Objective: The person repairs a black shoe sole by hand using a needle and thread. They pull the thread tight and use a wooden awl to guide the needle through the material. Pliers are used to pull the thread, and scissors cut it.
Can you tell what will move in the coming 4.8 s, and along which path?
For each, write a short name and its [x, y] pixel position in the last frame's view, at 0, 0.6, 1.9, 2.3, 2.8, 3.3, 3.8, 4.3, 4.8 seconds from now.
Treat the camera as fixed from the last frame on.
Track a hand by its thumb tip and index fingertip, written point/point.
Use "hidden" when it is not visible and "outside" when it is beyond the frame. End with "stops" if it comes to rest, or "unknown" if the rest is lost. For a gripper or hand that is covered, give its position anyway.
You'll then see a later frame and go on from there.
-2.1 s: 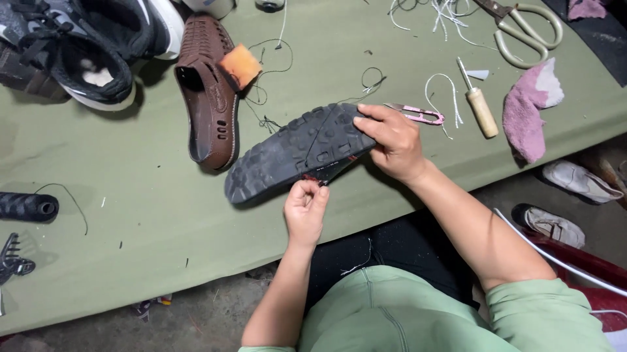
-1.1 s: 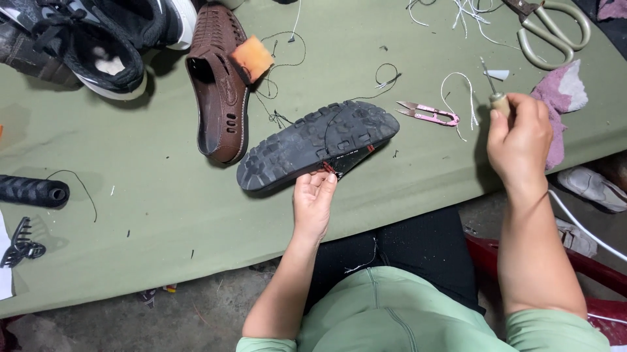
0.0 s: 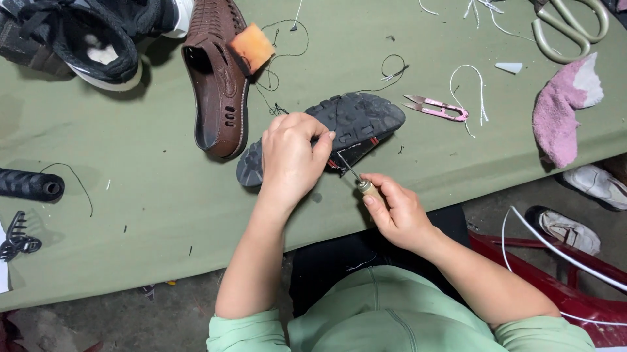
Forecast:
black sandal with treaded sole: [323, 137] [321, 135] [322, 130] [320, 129] [319, 126] [320, 125] stops
wooden-handled awl: [367, 189] [367, 189] [363, 183] [361, 180] [360, 176] [356, 176] [356, 179] [358, 175] [358, 172]
left hand: [328, 136]/[325, 140] [319, 168]/[314, 143] [306, 127]/[317, 113] [305, 128]/[316, 114] [307, 123]/[320, 112] [311, 121]/[320, 113] stops
right hand: [370, 196]/[364, 180] [371, 198]/[364, 182] [370, 193]/[357, 183] [370, 192]/[356, 183] [373, 186]/[356, 181] [367, 191]/[354, 178] [366, 187]/[351, 183] [363, 192]/[361, 178] [360, 191]/[361, 173]

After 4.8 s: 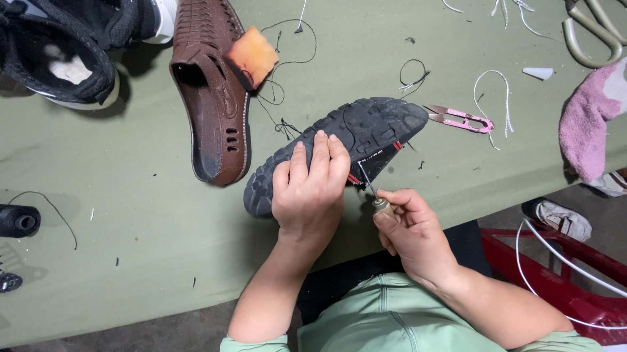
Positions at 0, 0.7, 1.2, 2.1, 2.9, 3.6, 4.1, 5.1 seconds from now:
wooden-handled awl: [382, 205] [394, 199] [393, 194] [387, 179] [378, 183] [367, 193] [384, 198] [376, 186]
left hand: [329, 147]/[333, 142] [325, 148]/[331, 139] [325, 145]/[331, 137] [314, 143]/[318, 127] [310, 159]/[311, 128] [306, 164]/[310, 129] [318, 154]/[329, 122] [325, 138]/[330, 127]
right hand: [379, 217]/[379, 197] [391, 211]/[393, 193] [387, 205]/[392, 186] [384, 192]/[388, 170] [378, 192]/[371, 177] [366, 220]/[367, 179] [388, 213]/[388, 174] [375, 197]/[381, 174]

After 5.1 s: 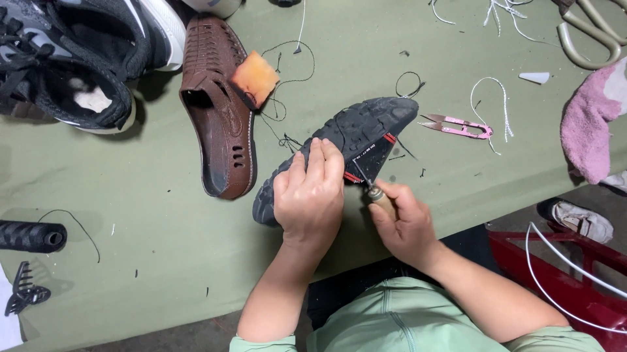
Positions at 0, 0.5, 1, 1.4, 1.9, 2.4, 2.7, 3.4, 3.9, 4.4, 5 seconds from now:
wooden-handled awl: [377, 196] [378, 198] [379, 193] [378, 189] [378, 188] [374, 189] [378, 181] [378, 178] [378, 176] stops
right hand: [377, 206]/[381, 184] [382, 193]/[376, 215] [380, 204]/[381, 190] [372, 198]/[383, 186] [378, 194]/[381, 191] [377, 186]/[378, 197] [374, 188]/[386, 182] [368, 188]/[386, 177] [370, 184]/[383, 175] stops

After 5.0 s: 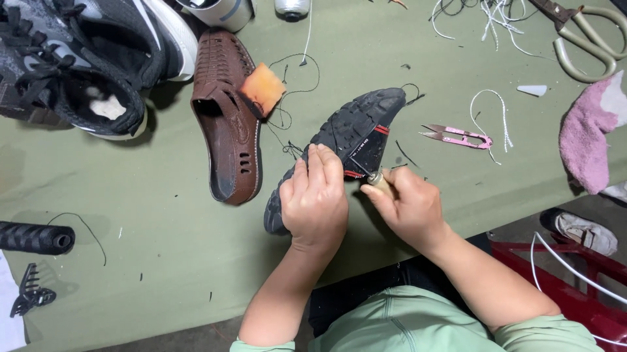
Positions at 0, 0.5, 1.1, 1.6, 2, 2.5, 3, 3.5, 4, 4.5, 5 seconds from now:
black sandal with treaded sole: [334, 154] [334, 155] [335, 156] [340, 164] [345, 162] [352, 171] [352, 175] [352, 174] [352, 174] [353, 179] [355, 171]
wooden-handled awl: [378, 180] [378, 181] [380, 180] [383, 184] [383, 188] [384, 193] [384, 196] [383, 187] stops
black sewing thread: [331, 125] [331, 125] [331, 125] [331, 125] [331, 125] [359, 156] [362, 178] [360, 163] [358, 144] [367, 145] [374, 124]
left hand: [321, 154]/[322, 147] [321, 157]/[323, 147] [324, 158]/[327, 147] [331, 166]/[334, 156] [346, 194]/[339, 168] [340, 159]/[353, 152] [352, 175]/[354, 176] [355, 159]/[344, 164] [343, 141]/[341, 141] [346, 144]/[351, 150] [356, 129]/[357, 139]
right hand: [369, 191]/[387, 182] [368, 187]/[387, 184] [379, 187]/[384, 183] [385, 191]/[383, 188] [376, 200]/[380, 182] [380, 201]/[381, 188] [380, 204]/[381, 190] [382, 196]/[382, 185] stops

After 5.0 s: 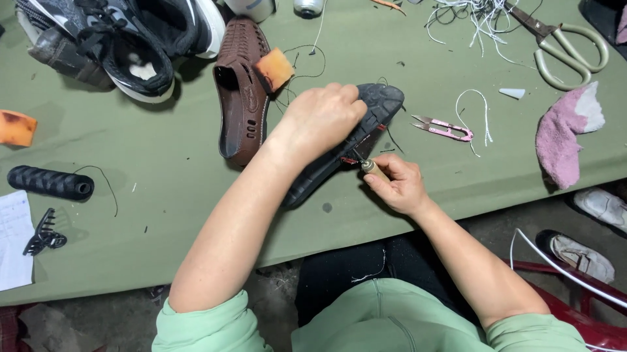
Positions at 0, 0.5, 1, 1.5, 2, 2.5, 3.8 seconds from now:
black sewing thread: [362, 98] [367, 104] [360, 108] [340, 139] [340, 138] [334, 149] [333, 123]
left hand: [348, 106]/[348, 116] [355, 117]/[354, 121] [346, 116]/[344, 126] [341, 164]/[330, 152] [330, 158]/[338, 143] [328, 165]/[324, 179] [326, 145]/[328, 129]
right hand: [368, 174]/[369, 164] [370, 173]/[371, 164] [369, 172]/[370, 163] [369, 171]/[371, 160] [369, 171]/[373, 157] [373, 170]/[374, 155] [364, 175]/[367, 148]

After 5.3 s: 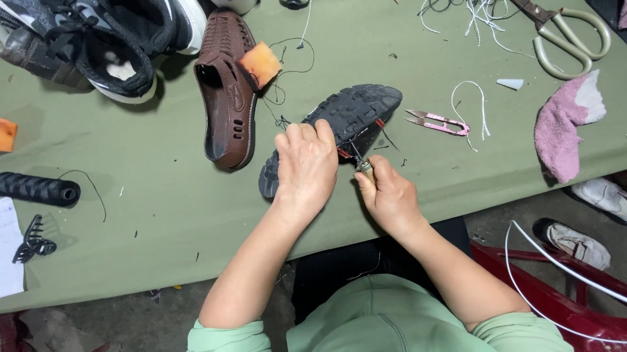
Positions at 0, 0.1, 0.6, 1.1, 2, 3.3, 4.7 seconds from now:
wooden-handled awl: [364, 167] [365, 167] [365, 169] [367, 176] [368, 173] [379, 179] [379, 150]
right hand: [356, 177]/[367, 162] [360, 177]/[369, 165] [363, 177]/[359, 169] [372, 170]/[357, 171] [370, 173]/[360, 171] [383, 178]/[368, 179] [364, 140]/[363, 132]

